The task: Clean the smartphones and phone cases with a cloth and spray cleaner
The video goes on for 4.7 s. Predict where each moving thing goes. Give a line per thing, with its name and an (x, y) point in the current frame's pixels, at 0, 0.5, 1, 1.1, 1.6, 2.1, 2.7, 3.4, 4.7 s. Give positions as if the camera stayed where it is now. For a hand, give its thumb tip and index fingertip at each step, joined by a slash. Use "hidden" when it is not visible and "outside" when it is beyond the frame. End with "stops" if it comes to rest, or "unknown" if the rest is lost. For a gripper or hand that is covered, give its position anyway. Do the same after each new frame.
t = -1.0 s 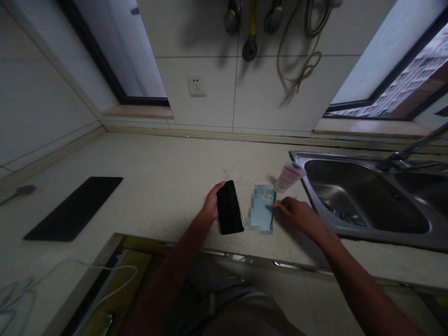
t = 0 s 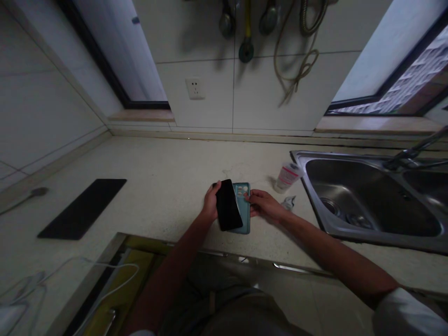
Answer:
white smartphone with black screen: (228, 205) (235, 207) (239, 205) (239, 206) (239, 210) (240, 210) (244, 215) (245, 217) (243, 204)
teal cartoon phone case: (242, 208) (242, 209) (240, 207) (240, 208) (240, 211) (239, 211) (243, 217) (244, 218) (243, 205)
left hand: (223, 181)/(223, 187) (229, 183)/(227, 185) (224, 179)/(231, 185) (225, 179)/(233, 185) (231, 187)/(231, 182) (231, 184)/(234, 188) (234, 182)/(243, 191) (237, 186)/(240, 192) (234, 184)/(254, 198)
right hand: (244, 198)/(247, 199) (241, 198)/(238, 202) (240, 203)/(237, 199) (240, 204)/(236, 200) (239, 204)/(235, 196) (240, 203)/(237, 199) (242, 191)/(240, 196) (246, 187)/(240, 195) (254, 183)/(254, 187)

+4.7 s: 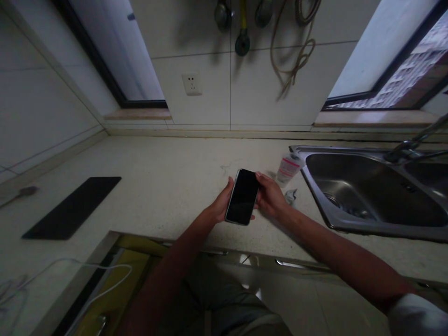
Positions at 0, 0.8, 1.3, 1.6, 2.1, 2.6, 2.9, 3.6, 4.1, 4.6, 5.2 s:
white smartphone with black screen: (243, 197) (242, 198) (239, 204) (236, 205) (228, 195) (225, 197) (224, 199) stops
teal cartoon phone case: (243, 197) (242, 198) (239, 204) (236, 205) (228, 195) (225, 197) (224, 199) stops
small white cleaning cloth: (290, 196) (290, 196) (290, 196) (290, 196) (290, 196) (290, 196) (290, 196) (288, 198) (279, 194) (258, 190) (259, 192)
left hand: (232, 177)/(254, 192) (237, 180)/(256, 201) (238, 179)/(240, 186) (234, 178)/(233, 187) (218, 174)/(218, 179) (236, 188)/(216, 170) (234, 192)/(219, 171) (226, 181)/(219, 177) (218, 182)/(221, 182) (234, 188)/(235, 183) (248, 194)/(252, 190)
right hand: (254, 175)/(253, 179) (254, 174)/(253, 181) (248, 177)/(247, 183) (242, 184)/(240, 184) (233, 209)/(233, 203) (228, 213)/(228, 209) (238, 199)/(237, 205) (284, 198)/(296, 201) (281, 198)/(286, 200) (262, 190)/(264, 191) (263, 189)/(268, 191)

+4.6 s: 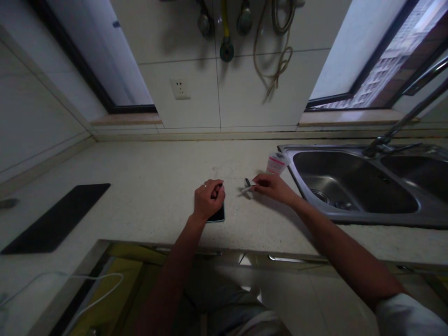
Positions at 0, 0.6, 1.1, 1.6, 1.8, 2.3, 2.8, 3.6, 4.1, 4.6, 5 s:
small white cleaning cloth: (247, 189) (249, 190) (263, 196) stops
left hand: (224, 188)/(225, 183) (239, 193)/(242, 190) (222, 187)/(225, 185) (213, 186)/(206, 182) (217, 187)/(207, 183) (225, 194)/(211, 183) (224, 196)/(211, 177) (223, 198)/(208, 177) (220, 200)/(208, 178) (220, 200)/(207, 179) (220, 198)/(212, 184)
right hand: (251, 189)/(254, 190) (251, 187)/(257, 189) (261, 187)/(264, 190) (264, 180)/(267, 182) (254, 188)/(252, 189) (234, 219)/(234, 221) (232, 218)/(230, 219) stops

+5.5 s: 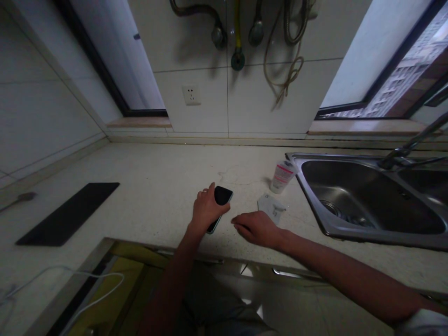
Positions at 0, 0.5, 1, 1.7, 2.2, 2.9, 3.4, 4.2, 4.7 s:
white smartphone with black screen: (218, 208) (227, 195) (228, 198) (227, 198) (227, 199) stops
teal cartoon phone case: (218, 208) (228, 195) (228, 198) (227, 198) (228, 199) (231, 204) stops
left hand: (227, 203)/(214, 185) (234, 179)/(216, 175) (224, 175)/(221, 180) (224, 175)/(224, 182) (225, 175)/(225, 185) (231, 178)/(229, 189) (228, 177)/(228, 189) (226, 177)/(227, 190) (222, 175)/(228, 188)
right hand: (237, 226)/(232, 224) (239, 211)/(232, 207) (241, 215)/(238, 204) (237, 219)/(237, 207) (237, 220)/(237, 207) (235, 229)/(232, 213) (235, 229)/(234, 214) (237, 229)/(238, 214) (235, 227)/(233, 212)

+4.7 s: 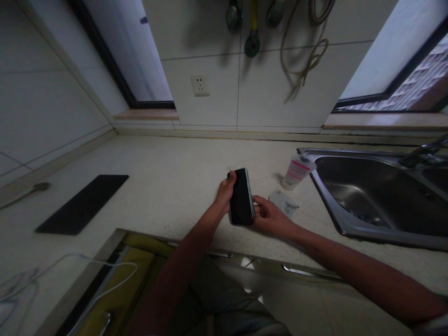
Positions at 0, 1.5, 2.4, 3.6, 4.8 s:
white smartphone with black screen: (241, 197) (246, 187) (241, 190) hidden hidden
teal cartoon phone case: (242, 197) (251, 187) (243, 188) (244, 188) (246, 190)
left hand: (234, 170)/(239, 183) (259, 212)/(246, 176) (248, 206)/(252, 188) (254, 212)/(256, 205) (254, 211)/(254, 203)
right hand: (248, 224)/(244, 208) (255, 214)/(247, 194) (252, 210)/(243, 191) (254, 214)/(246, 190) (251, 214)/(247, 193)

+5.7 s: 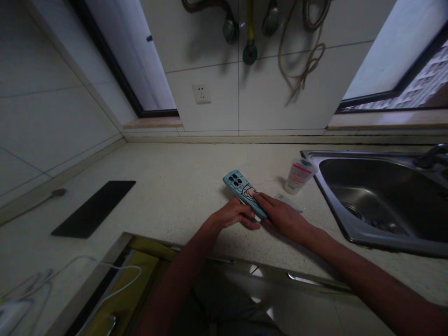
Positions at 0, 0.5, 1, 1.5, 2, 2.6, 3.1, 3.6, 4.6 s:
white smartphone with black screen: hidden (252, 211) (252, 211) (252, 211) (253, 211) (252, 209) (251, 197) (240, 181) (233, 189)
teal cartoon phone case: (246, 193) (245, 192) (244, 192) (245, 192) (246, 193) (248, 192) (268, 180) (269, 184) (262, 204)
left hand: (254, 217)/(257, 206) (254, 217)/(257, 203) (252, 216)/(256, 203) (253, 217)/(257, 204) (257, 212)/(258, 201) (260, 202)/(258, 199) (251, 209)/(254, 196) (247, 191)/(237, 175) (241, 197)/(230, 184)
right hand: (263, 215)/(248, 194) (266, 211)/(250, 195) (265, 211)/(250, 197) (265, 211)/(252, 197) (266, 212)/(253, 197) (264, 215)/(254, 199) (280, 193)/(277, 191) (282, 182)/(281, 178) (271, 203)/(268, 193)

